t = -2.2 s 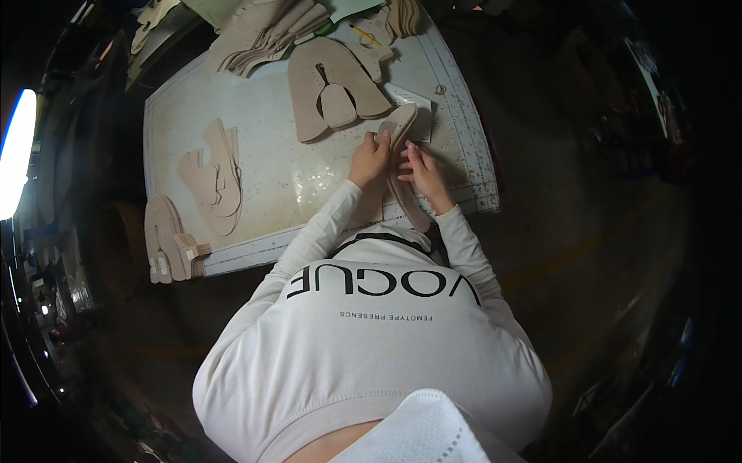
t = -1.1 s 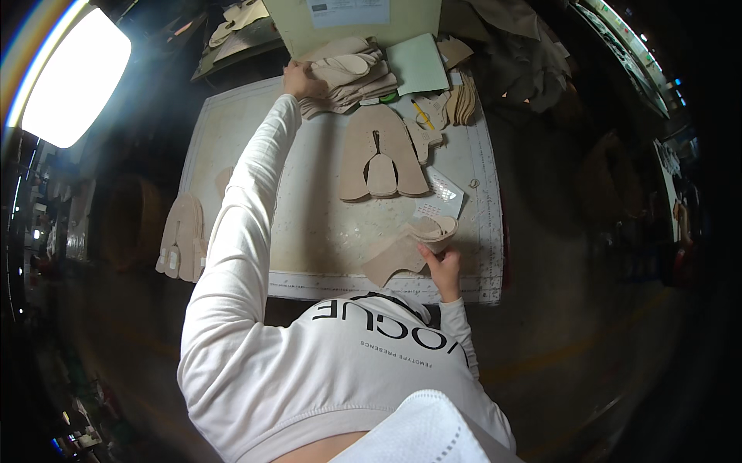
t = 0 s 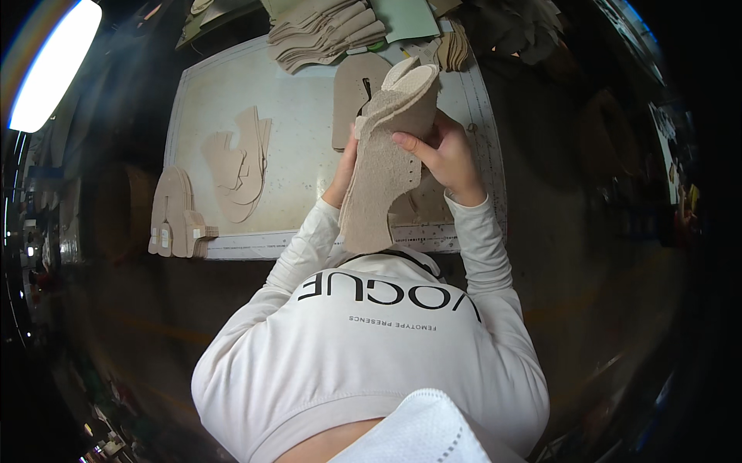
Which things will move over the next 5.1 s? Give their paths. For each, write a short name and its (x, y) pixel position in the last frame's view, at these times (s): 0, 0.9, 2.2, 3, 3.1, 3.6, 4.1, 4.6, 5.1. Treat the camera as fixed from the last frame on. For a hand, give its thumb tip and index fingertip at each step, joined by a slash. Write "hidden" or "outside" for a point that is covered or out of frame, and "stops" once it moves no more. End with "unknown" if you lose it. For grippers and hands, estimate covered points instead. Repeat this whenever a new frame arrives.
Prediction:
bundle of folded beige shoe uppers: (403, 145) (372, 136) outside (315, 17) (316, 16) (319, 13) (305, 34) stops
banded bundle of beige shoe uppers: (380, 156) (366, 140) outside (311, 16) (312, 14) (315, 11) (302, 32) stops
beige U-shaped shoe upper: hidden hidden hidden hidden hidden hidden hidden (238, 168) (236, 147)
left hand: (354, 133)/(388, 123) (369, 152)/(368, 137) (266, 31)/(237, 8) (335, 53)/(319, 25) (331, 54)/(316, 26) (348, 38)/(327, 9) (303, 74)/(299, 62) (267, 176)/(235, 161) (219, 154)/(220, 143)
right hand: (394, 139)/(401, 114) (407, 144)/(407, 141) (446, 173)/(443, 172) (435, 169)/(432, 168) (431, 169)/(426, 168) (433, 178)/(429, 176) (423, 180)/(417, 178) (386, 194)/(381, 193) (409, 194)/(403, 194)

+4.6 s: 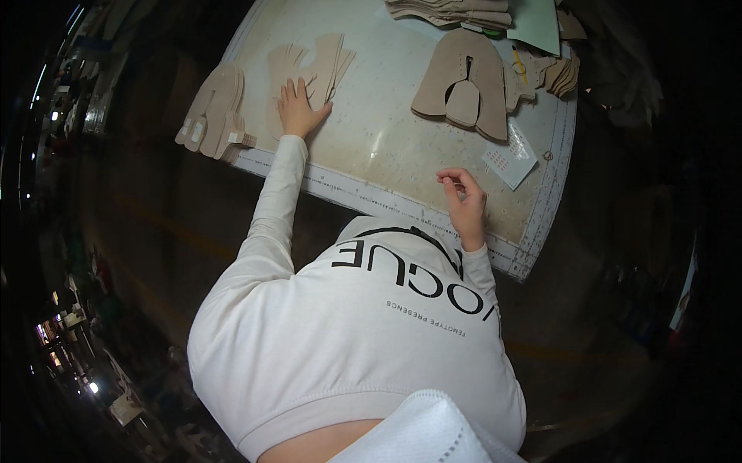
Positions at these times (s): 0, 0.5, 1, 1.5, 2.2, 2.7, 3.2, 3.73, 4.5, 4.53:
beige U-shaped shoe upper: (299, 83) (305, 63) (431, 89) (464, 187) stops
beige U-shaped shoe upper: (301, 87) (308, 65) (445, 98) (465, 191) hidden hidden hidden hidden hidden hidden
beige shoe tongue piece: hidden hidden hidden (471, 165) (414, 122) (462, 173) (462, 148) (463, 101) stops
left hand: (328, 106)/(300, 79) (286, 66)/(292, 56) (351, 48)/(383, 46) (443, 153)/(451, 150) (405, 107)/(414, 110) (452, 153)/(459, 159) (460, 138)/(464, 134) (456, 93)/(448, 82) (446, 187)/(456, 181) (446, 184)/(456, 175)
right hand: (447, 178)/(442, 174) (468, 189)/(463, 186) (502, 184)/(500, 179) (520, 203)/(518, 197) (459, 189)/(466, 180) (476, 167)/(479, 162) (483, 171)/(485, 163) (493, 176)/(494, 170) (482, 165)/(481, 163) (480, 165)/(478, 162)

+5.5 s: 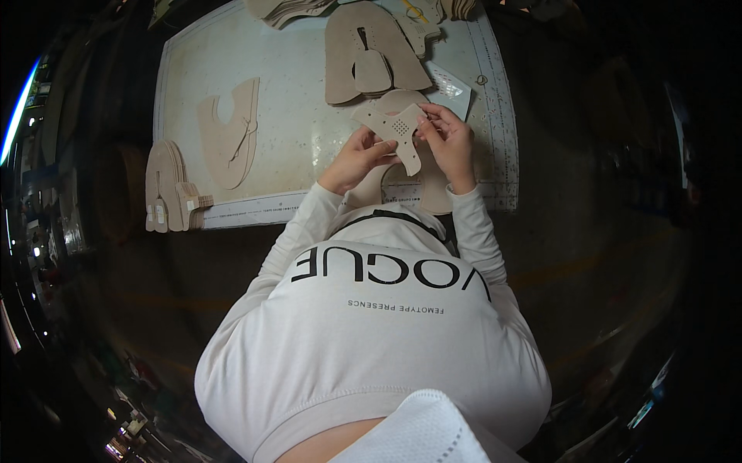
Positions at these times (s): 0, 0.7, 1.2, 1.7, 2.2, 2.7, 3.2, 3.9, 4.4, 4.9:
beige U-shaped shoe upper: (401, 153) (401, 153) (401, 153) (402, 146) (436, 150) (435, 151) (453, 151) (428, 168) (423, 174) (421, 167)
small perforated beige leather piece: (397, 128) (420, 26) (419, 32) stops
left hand: (392, 144)/(394, 125) (352, 133)/(358, 126) (338, 132)/(343, 125) (368, 130)/(361, 115) (380, 165)/(380, 157) (398, 119)/(392, 118) (445, 110)/(447, 112) (373, 81)/(398, 118) (365, 89)/(381, 132) (380, 93)/(383, 127)
right hand: (421, 117)/(420, 107) (436, 22)/(438, 20) (434, 51)/(438, 48) (427, 132)/(430, 124) (463, 128)/(465, 115) (460, 145)/(470, 135) (480, 123)/(476, 109) (453, 99)/(431, 129) (448, 109)/(443, 159) (452, 103)/(441, 143)

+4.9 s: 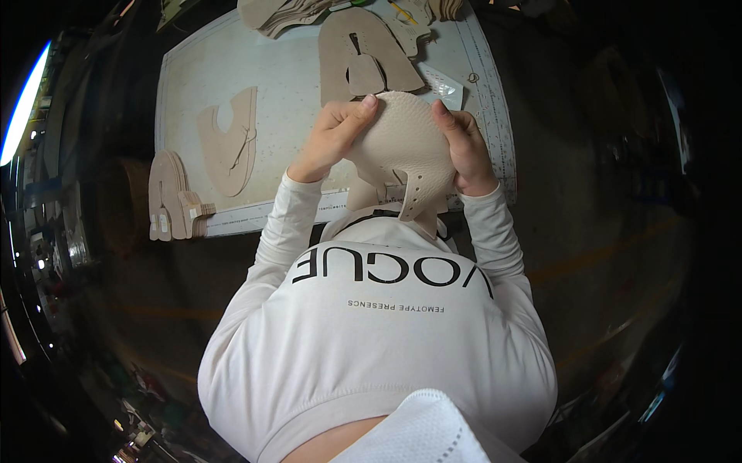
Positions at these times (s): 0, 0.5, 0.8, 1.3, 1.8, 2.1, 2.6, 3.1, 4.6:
beige U-shaped shoe upper: (399, 145) (398, 115) (386, 121) (376, 114) (372, 119) (376, 114) (380, 104) (405, 106) (436, 75)
left hand: (369, 92)/(374, 125) (401, 71)/(388, 78) (371, 42)/(363, 59) (341, 29)/(334, 45) (321, 26)/(319, 43) (327, 31)/(329, 46) (387, 83)/(394, 72) (419, 95)/(415, 90) (412, 182)/(417, 183)
right hand: (439, 97)/(432, 137) (394, 91)/(396, 89) (368, 90)/(382, 98) (371, 138)/(379, 127) (395, 194)/(410, 197) (421, 215)/(426, 223) (451, 110)/(443, 101) (412, 67)/(414, 66) outside

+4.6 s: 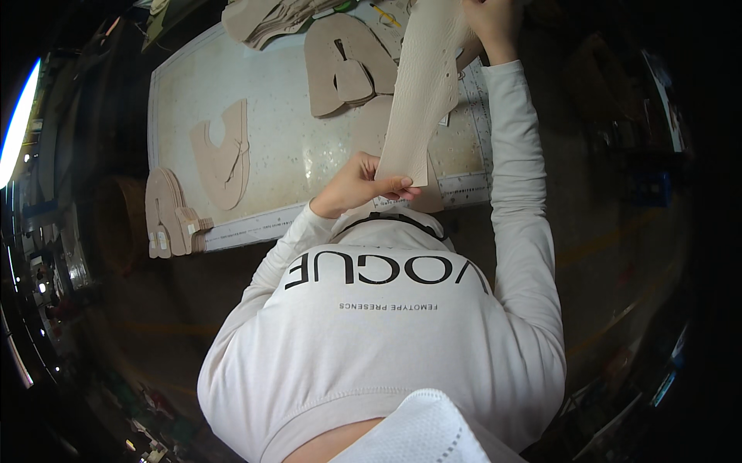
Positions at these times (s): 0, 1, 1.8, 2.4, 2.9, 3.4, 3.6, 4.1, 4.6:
beige U-shaped shoe upper: (423, 75) (433, 142) (423, 153) stops
beige U-shaped shoe upper: (388, 139) (356, 98) (389, 145) (388, 153) (393, 148) (385, 128) (390, 134) (367, 120) (361, 132)
left hand: (407, 183)/(412, 184) (345, 93)/(345, 116) (352, 97)/(381, 120) (353, 102)/(377, 132) (367, 110)/(376, 126) (377, 67)/(366, 85) (365, 53)/(356, 77) (326, 38)/(317, 56) (309, 37)/(303, 53)
right hand: outside (456, 90)/(455, 86) (419, 102)/(407, 126) (425, 110)/(433, 154) (410, 100)/(396, 130) (373, 100)/(380, 102) (361, 99)/(373, 105) (365, 143)/(381, 143) (379, 195)/(394, 199)

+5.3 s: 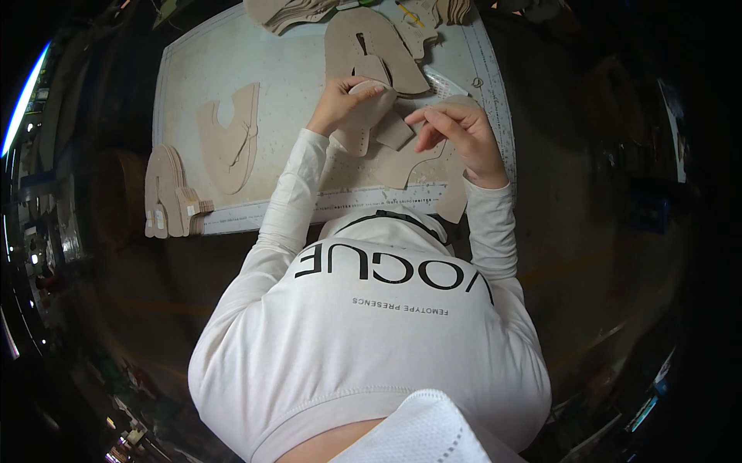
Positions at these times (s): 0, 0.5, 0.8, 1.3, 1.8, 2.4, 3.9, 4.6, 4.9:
beige U-shaped shoe upper: (438, 150) (438, 150) (438, 150) (438, 150) (438, 150) (438, 150) (456, 164) (440, 124) (438, 120)
beige U-shaped shoe upper: (366, 116) (391, 132) (407, 114) (427, 94) (438, 94) (514, 86) (482, 148) (448, 142) (443, 138)
left hand: (380, 87)/(377, 87) (410, 110)/(409, 101) (421, 99)/(418, 105) (425, 138)/(419, 140) (420, 169)/(418, 173) (384, 152)/(391, 149) (430, 142)/(437, 132) (406, 143)/(405, 129) (407, 151)/(419, 132)
right hand: (430, 120)/(415, 126) (399, 97)/(398, 90) (423, 63)/(423, 66) (469, 16)/(474, 30) outside/(502, 10) (551, 50)/(545, 46) (487, 164)/(481, 150) (473, 166)/(486, 150) (463, 166)/(472, 145)

